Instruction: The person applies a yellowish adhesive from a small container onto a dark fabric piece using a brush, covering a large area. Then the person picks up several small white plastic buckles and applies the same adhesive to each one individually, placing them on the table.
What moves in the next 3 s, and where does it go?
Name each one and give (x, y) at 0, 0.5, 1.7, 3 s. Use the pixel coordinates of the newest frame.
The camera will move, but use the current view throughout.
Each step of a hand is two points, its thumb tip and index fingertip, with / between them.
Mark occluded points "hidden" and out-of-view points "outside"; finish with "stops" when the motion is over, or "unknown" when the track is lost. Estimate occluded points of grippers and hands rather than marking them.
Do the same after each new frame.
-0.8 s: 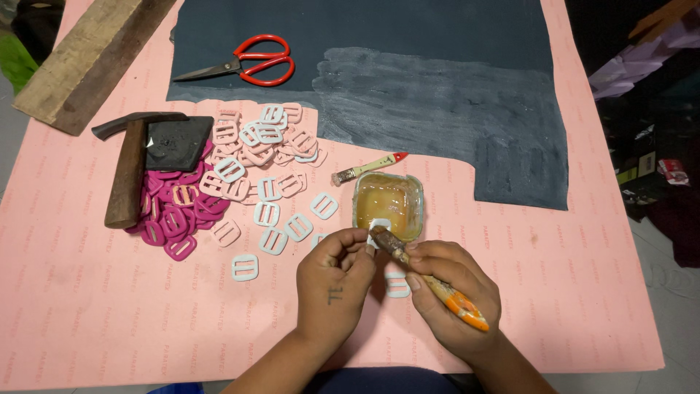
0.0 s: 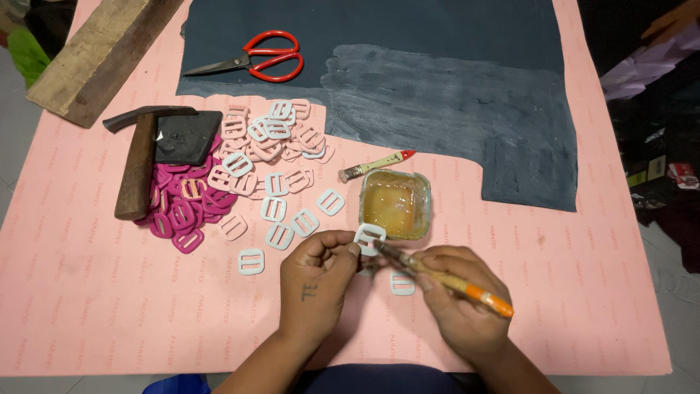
orange-handled glue brush: (443, 279) (459, 222) (461, 210) (437, 252)
white plastic buckle: (370, 239) (299, 284) (287, 291) (287, 291)
white plastic buckle: (275, 185) (275, 185) hidden (375, 207)
left hand: (351, 247)/(355, 238) (285, 284)/(282, 276) (298, 183)/(295, 181) (365, 227)/(374, 212)
right hand: (423, 279)/(429, 263) (477, 217)/(458, 218) (456, 215)/(452, 205) (424, 259)/(427, 239)

